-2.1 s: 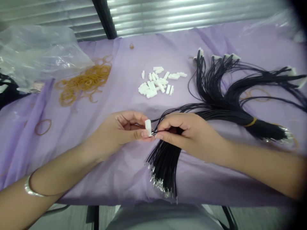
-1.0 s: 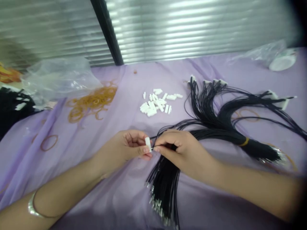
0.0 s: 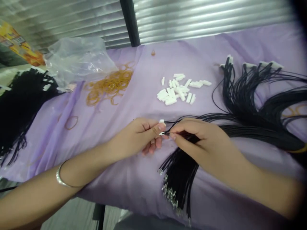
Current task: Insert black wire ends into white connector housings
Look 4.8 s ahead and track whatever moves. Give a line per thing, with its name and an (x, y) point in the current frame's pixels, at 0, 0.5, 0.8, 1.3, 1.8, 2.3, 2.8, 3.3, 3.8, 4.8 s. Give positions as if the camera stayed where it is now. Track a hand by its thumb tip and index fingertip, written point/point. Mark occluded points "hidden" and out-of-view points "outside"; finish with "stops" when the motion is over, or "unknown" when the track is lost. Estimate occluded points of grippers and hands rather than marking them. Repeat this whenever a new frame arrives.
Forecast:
white connector housing: (162, 127) (165, 130) (167, 134) (163, 136) (160, 133) (161, 134) (160, 138) (163, 138) (161, 139) (162, 136)
black wire with metal tip: (169, 135) (173, 136) (177, 139) (174, 141) (171, 137) (169, 139) (176, 141) (173, 142) (170, 143) (170, 139)
left hand: (170, 125)/(165, 144) (171, 131)/(171, 131) (168, 136)/(171, 129) (166, 137)/(169, 130) (165, 138)/(168, 130) (166, 142)/(169, 131) (167, 143)/(167, 135) (166, 144)/(169, 135) (165, 147)/(167, 136) (169, 143)/(167, 133)
right hand: (178, 136)/(173, 140) (179, 137)/(179, 144) (179, 139)/(179, 145) (180, 143)/(180, 148) (177, 140)/(175, 144) (174, 139)/(168, 142) (181, 138)/(183, 144) (179, 144)/(181, 149) (175, 143)/(177, 148) (174, 139)/(176, 145)

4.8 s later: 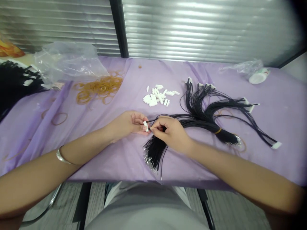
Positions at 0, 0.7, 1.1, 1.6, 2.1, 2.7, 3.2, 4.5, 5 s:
white connector housing: (146, 127) (146, 126) (146, 126) (146, 126) (146, 128) (148, 124) (149, 124) (146, 123) (148, 113)
left hand: (150, 131)/(149, 125) (150, 128)/(150, 123) (150, 128)/(150, 124) (151, 128)/(151, 123) (149, 128)/(150, 123) (151, 125)/(148, 120) (152, 127)/(151, 121) (150, 123)/(148, 119) (150, 117)/(152, 116)
right hand: (154, 129)/(156, 133) (157, 128)/(156, 130) (156, 128)/(157, 130) (155, 129)/(153, 132) (157, 129)/(155, 127) (154, 127)/(154, 129) (154, 126)/(152, 129) unknown

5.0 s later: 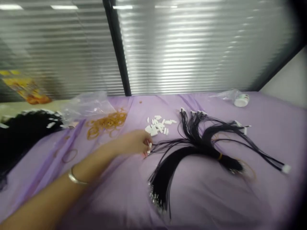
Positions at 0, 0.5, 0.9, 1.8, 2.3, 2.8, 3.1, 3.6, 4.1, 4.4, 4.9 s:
white connector housing: (150, 148) (142, 142) (145, 152) (147, 155) (145, 156) stops
black wire with metal tip: hidden hidden (155, 169) (154, 158) (153, 162) stops
left hand: (152, 152)/(153, 151) (146, 142)/(147, 140) (150, 152)/(149, 150) (151, 156)/(151, 156) (151, 157)/(149, 158) (149, 158)/(148, 154) (150, 157)/(148, 156) stops

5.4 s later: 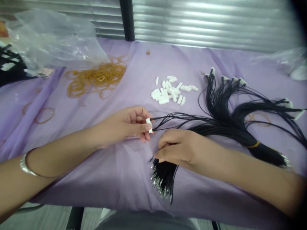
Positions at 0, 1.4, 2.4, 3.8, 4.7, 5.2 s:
white connector housing: (149, 125) (154, 133) (153, 136) (153, 138) (152, 134) (151, 134)
black wire with metal tip: (154, 157) (164, 130) (164, 132) (162, 132) (163, 129) (165, 129)
left hand: (153, 127)/(152, 124) (157, 134)/(158, 130) (160, 137)/(160, 138) (159, 138)/(158, 138) (158, 134)/(160, 135) (157, 134)/(162, 134)
right hand: (163, 158)/(162, 164) (169, 131)/(168, 135) (170, 133)/(166, 136) (166, 134)/(163, 136) (168, 131)/(167, 131) (171, 130)/(173, 133)

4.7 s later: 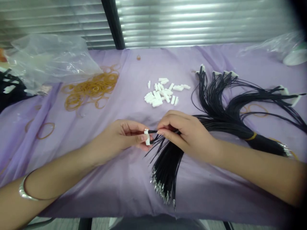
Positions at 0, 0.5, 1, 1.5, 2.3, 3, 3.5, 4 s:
white connector housing: (147, 137) (146, 137) (146, 138) (146, 139) (147, 140) (147, 140) (147, 141) (147, 144)
black wire with metal tip: (156, 132) (159, 132) (157, 133) (154, 132) (155, 133) (156, 134) (155, 137) (153, 139)
left hand: (152, 137)/(155, 137) (151, 137)/(156, 137) (151, 136)/(155, 136) (152, 139)/(155, 139) (153, 141)/(156, 139) (154, 141)/(159, 143) (153, 142)/(155, 145) (150, 148)/(152, 146)
right hand: (161, 133)/(160, 133) (164, 132)/(167, 134) (161, 134)/(160, 134) (158, 134)/(159, 135) (158, 135)/(158, 135) (160, 139)/(159, 140) (160, 142)/(159, 141) (157, 141)/(156, 139)

